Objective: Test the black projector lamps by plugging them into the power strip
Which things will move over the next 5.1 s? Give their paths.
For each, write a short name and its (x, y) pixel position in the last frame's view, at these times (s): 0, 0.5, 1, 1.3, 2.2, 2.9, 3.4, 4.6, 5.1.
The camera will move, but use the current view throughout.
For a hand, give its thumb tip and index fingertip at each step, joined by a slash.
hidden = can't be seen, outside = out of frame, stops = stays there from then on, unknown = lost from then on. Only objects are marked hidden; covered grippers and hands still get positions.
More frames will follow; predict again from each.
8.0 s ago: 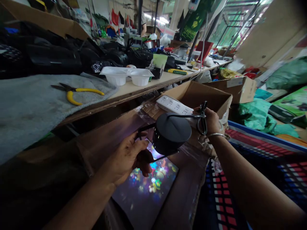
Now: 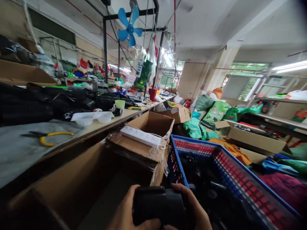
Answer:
black projector lamp: hidden (146, 195) (148, 190) (127, 168) (127, 159) (125, 151) (130, 151) (133, 152) (132, 153)

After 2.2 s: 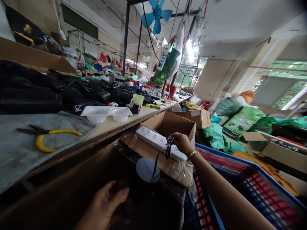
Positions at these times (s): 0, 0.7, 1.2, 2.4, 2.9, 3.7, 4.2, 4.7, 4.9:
black projector lamp: (145, 177) (141, 164) (148, 164) (152, 167) (152, 169) (152, 169) stops
left hand: (131, 186)/(124, 183) (127, 176)/(125, 172) (126, 179)/(126, 173) (128, 181)/(129, 176) (128, 182)/(130, 177) (129, 183)/(129, 179) (130, 184)/(130, 180) (130, 185)/(131, 178) (131, 184)/(132, 178)

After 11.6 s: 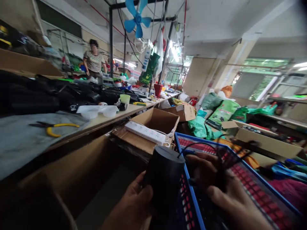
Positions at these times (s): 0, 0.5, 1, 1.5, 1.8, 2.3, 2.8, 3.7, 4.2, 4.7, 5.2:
black projector lamp: (164, 178) (152, 184) (129, 158) (129, 152) (127, 151) (133, 149) (135, 144) stops
left hand: (152, 187)/(159, 170) (135, 196)/(133, 180) (115, 169)/(119, 166) (115, 161)/(117, 160) (115, 158)/(115, 158) (120, 159)/(122, 153) (120, 156)/(122, 148) stops
right hand: (210, 187)/(196, 154) (149, 200)/(157, 165) (163, 179)/(162, 177) (160, 130)/(161, 129) (154, 127)/(154, 126) (151, 130)/(152, 129) stops

